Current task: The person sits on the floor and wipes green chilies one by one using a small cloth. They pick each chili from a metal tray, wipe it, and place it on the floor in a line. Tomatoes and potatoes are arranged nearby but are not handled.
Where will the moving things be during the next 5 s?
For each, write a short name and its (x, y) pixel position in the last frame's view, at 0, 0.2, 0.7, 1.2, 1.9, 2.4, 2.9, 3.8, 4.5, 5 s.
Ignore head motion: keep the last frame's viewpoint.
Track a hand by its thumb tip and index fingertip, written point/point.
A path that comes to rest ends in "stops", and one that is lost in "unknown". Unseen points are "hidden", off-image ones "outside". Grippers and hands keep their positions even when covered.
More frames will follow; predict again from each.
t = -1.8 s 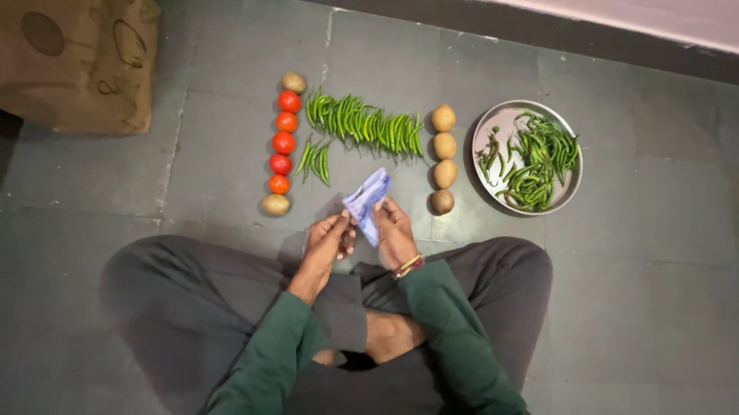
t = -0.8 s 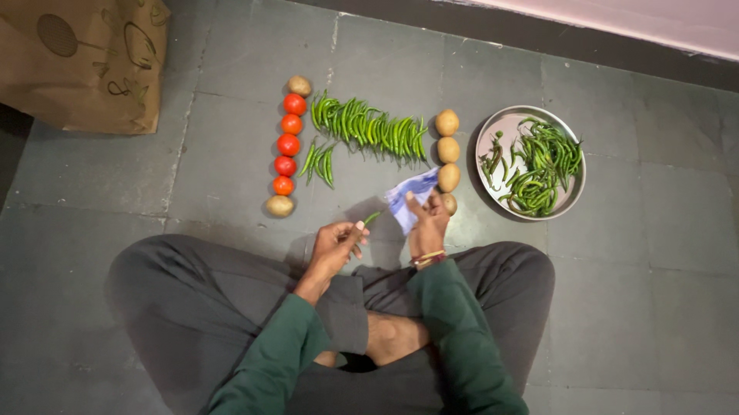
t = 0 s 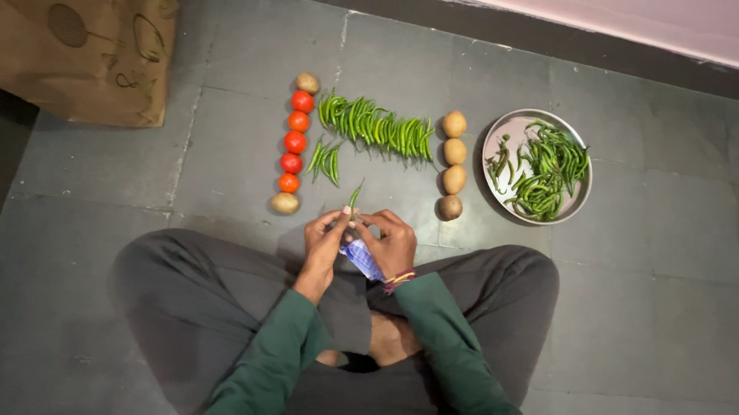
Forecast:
purple checkered cloth: (361, 259) (358, 256) (334, 229) (325, 207) (349, 198) (396, 214) (370, 212) (367, 216) stops
slender green chili: (354, 198) (351, 197) (333, 187) (338, 159) stops
left hand: (349, 210)/(357, 212) (348, 212)/(354, 213) (314, 205)/(322, 202) (315, 211)/(317, 205) (313, 205)/(312, 201) (379, 227)/(370, 216) (348, 212)/(349, 209) (348, 215)/(341, 203) stops
right hand: (355, 223)/(360, 211) (356, 222)/(358, 216) (335, 194)/(336, 193) (331, 180)/(331, 180) (363, 164)/(350, 183) (431, 186)/(381, 183) (388, 229)/(389, 215) (528, 179)/(549, 177) (534, 161)/(532, 144) (537, 153)/(535, 144)

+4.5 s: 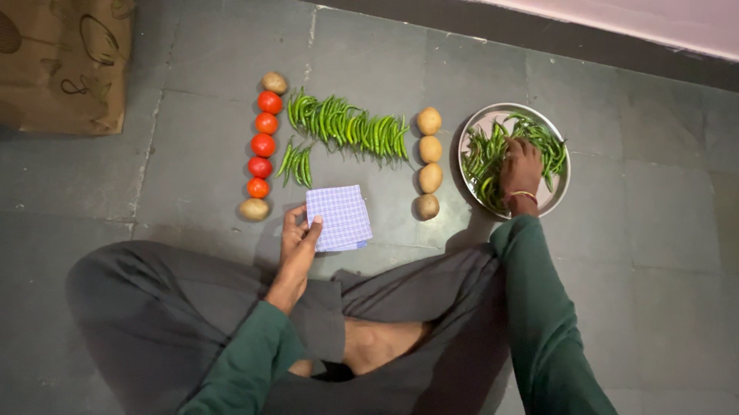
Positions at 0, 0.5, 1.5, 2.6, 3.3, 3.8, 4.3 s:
purple checkered cloth: (338, 218) (338, 218) (343, 218) (374, 213) (342, 225) (350, 229) (361, 220)
curved green chili: hidden hidden (355, 214) (331, 194) (348, 207) (361, 215) hidden
left hand: (320, 218)/(312, 206) (319, 218)/(312, 207) (337, 221)/(341, 223) (316, 213)/(323, 218) (337, 231)/(340, 229) (341, 236)/(348, 234) (347, 233)/(351, 235)
right hand: (509, 157)/(507, 140) (512, 148)/(509, 140) (370, 212)/(363, 200) (388, 211)/(382, 208) (342, 236)/(345, 214) (349, 226)/(359, 208) (360, 220)/(374, 202)

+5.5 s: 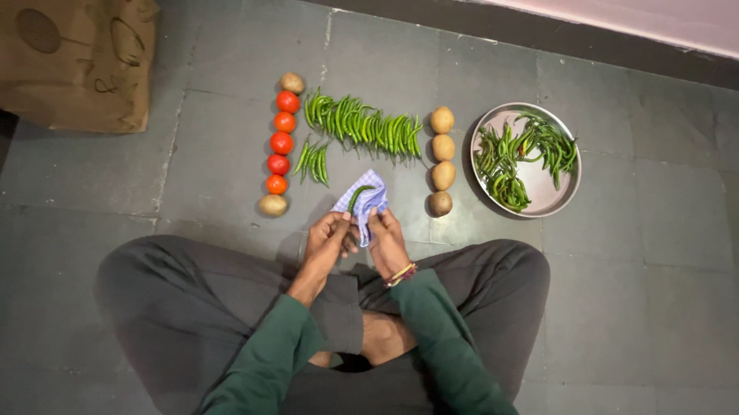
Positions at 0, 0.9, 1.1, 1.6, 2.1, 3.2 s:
purple checkered cloth: (364, 204) (366, 211) (372, 210) (378, 210) (405, 199) (378, 207)
curved green chili: (358, 193) hidden hidden hidden (368, 204) hidden
left hand: (347, 217)/(355, 225) (356, 227)/(360, 230) (359, 226)/(363, 233) (362, 226)/(363, 238) (356, 221)/(362, 229) (363, 226)/(364, 236)
right hand: (373, 209)/(362, 206) (365, 212)/(366, 202) (369, 212)/(371, 201) (375, 210)/(380, 198) (403, 199)/(409, 190) (374, 211)/(378, 201)

